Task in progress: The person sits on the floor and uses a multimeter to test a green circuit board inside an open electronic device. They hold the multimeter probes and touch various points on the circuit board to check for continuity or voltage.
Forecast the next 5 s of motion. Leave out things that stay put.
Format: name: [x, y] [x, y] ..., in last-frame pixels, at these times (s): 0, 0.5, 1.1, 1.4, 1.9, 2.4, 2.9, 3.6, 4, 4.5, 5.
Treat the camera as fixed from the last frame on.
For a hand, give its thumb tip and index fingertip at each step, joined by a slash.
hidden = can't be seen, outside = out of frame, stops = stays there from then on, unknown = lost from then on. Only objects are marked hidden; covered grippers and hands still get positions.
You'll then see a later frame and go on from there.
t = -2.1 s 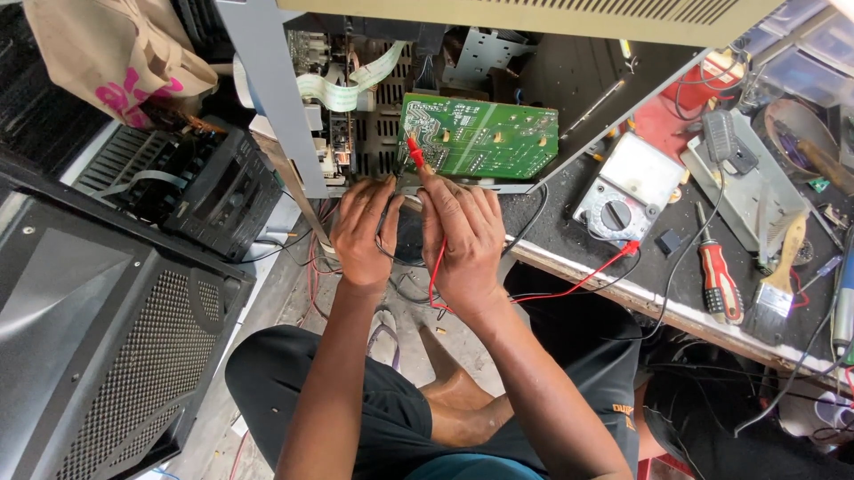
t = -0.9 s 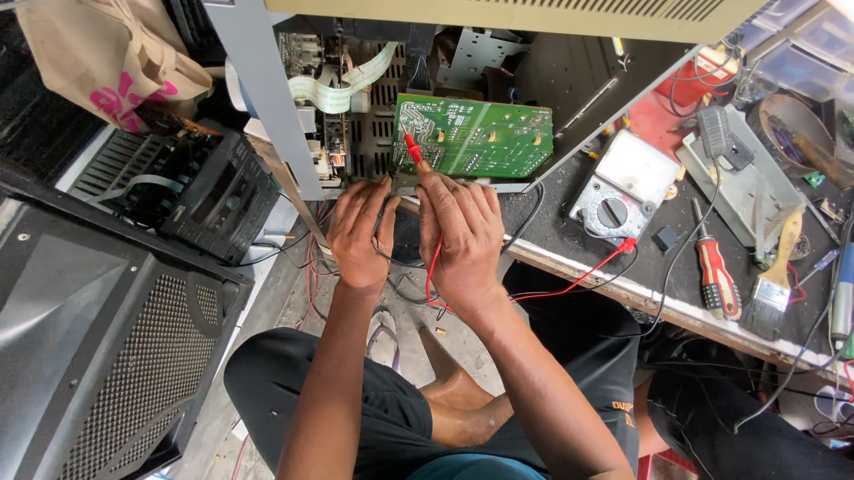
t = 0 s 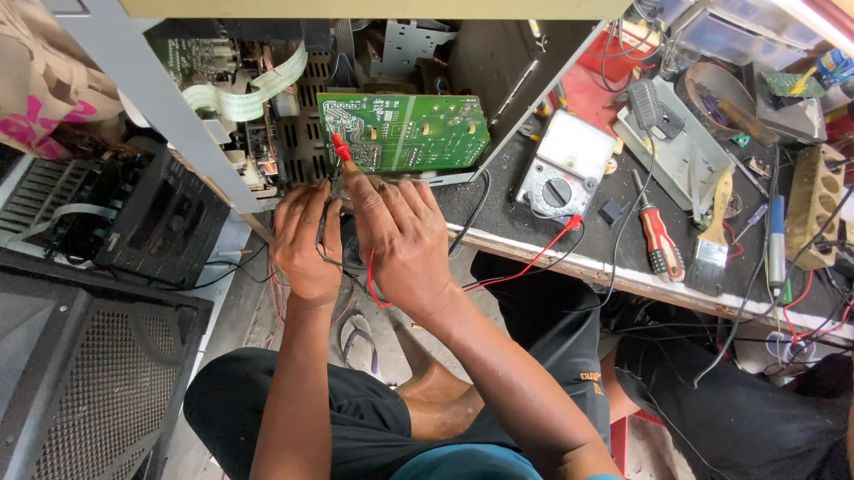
right hand: [358, 194]/[344, 166] [355, 193]/[342, 173] [350, 192]/[338, 172] [350, 193]/[338, 171] [352, 193]/[339, 170] [353, 193]/[339, 171] [357, 194]/[342, 171] [357, 194]/[343, 171] [354, 192]/[342, 172] [358, 194]/[342, 171] [347, 203]/[338, 187]

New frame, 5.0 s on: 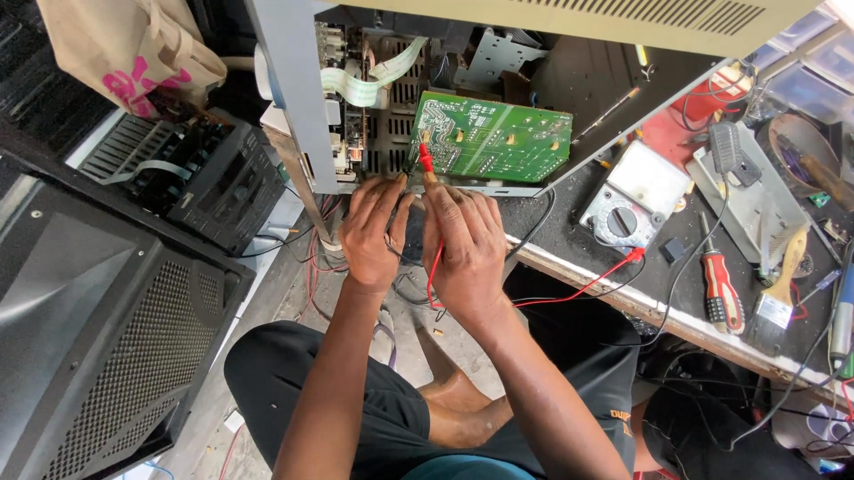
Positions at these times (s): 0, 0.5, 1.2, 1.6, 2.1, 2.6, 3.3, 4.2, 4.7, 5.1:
red multimeter probe: [427, 163] [431, 155] [430, 155] [431, 155] [432, 155] [431, 154] [442, 163] [456, 150] [442, 146] [440, 143]
right hand: [429, 198]/[426, 182] [434, 195]/[428, 174] [436, 194]/[430, 173] [437, 195]/[429, 172] [439, 195]/[429, 172] [440, 193]/[432, 173] [443, 195]/[439, 178] [458, 185]/[456, 165] [444, 182]/[440, 160] [443, 180]/[438, 157]

